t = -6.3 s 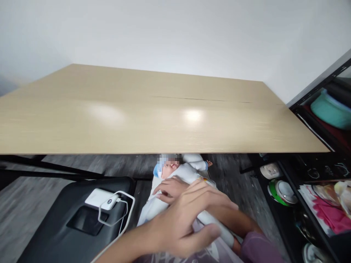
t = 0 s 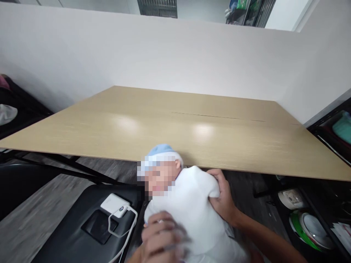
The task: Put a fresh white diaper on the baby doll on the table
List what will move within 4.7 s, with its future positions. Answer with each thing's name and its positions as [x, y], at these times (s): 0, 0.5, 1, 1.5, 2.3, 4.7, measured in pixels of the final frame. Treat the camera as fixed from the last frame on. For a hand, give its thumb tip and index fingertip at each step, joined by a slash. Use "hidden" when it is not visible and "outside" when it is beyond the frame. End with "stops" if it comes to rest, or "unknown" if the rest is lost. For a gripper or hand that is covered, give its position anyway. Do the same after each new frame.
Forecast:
baby doll in white outfit: [192, 212] [212, 179] [208, 172] [204, 142] [200, 116] [200, 111]
left hand: [180, 246]/[188, 245] [183, 170]/[187, 152] [183, 161]/[185, 146] [184, 132]/[177, 132] [182, 110]/[178, 105] [208, 192]/[209, 186]
right hand: [208, 191]/[205, 178] [228, 155]/[230, 151] [234, 158]/[234, 154] [224, 136]/[224, 135] [219, 115]/[221, 112] [217, 193]/[215, 187]

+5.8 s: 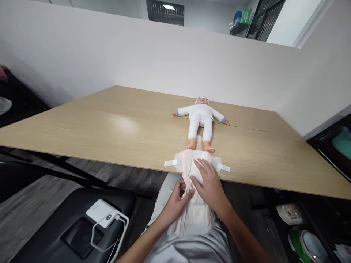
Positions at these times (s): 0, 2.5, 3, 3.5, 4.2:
baby doll in white outfit: [201, 118] [193, 102] [199, 110] [199, 116] [199, 116]
white disposable diaper: [195, 186] hidden [198, 137] stops
left hand: [195, 189]/[191, 184] [208, 115]/[213, 111] [196, 131]/[204, 122] [181, 141]/[191, 133] [181, 136]/[191, 134]

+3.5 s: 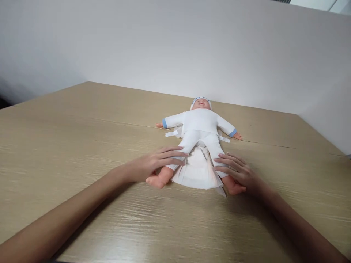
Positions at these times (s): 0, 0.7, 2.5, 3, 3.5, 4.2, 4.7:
baby doll in white outfit: [201, 132] [200, 132] [199, 149] stops
white disposable diaper: [199, 167] [199, 167] [200, 150] [202, 156] [201, 157] [200, 156] [199, 153]
left hand: [170, 180]/[186, 166] [170, 169]/[187, 167] [191, 129]/[188, 138] [215, 141]/[217, 139] [221, 157]/[220, 143] [212, 141]/[216, 130] [174, 147]/[180, 144]
right hand: [226, 175]/[213, 170] [230, 169]/[215, 168] [214, 139]/[209, 139] [227, 155]/[231, 157] [229, 154]/[234, 162] [212, 162]/[209, 143] [214, 155]/[209, 143]

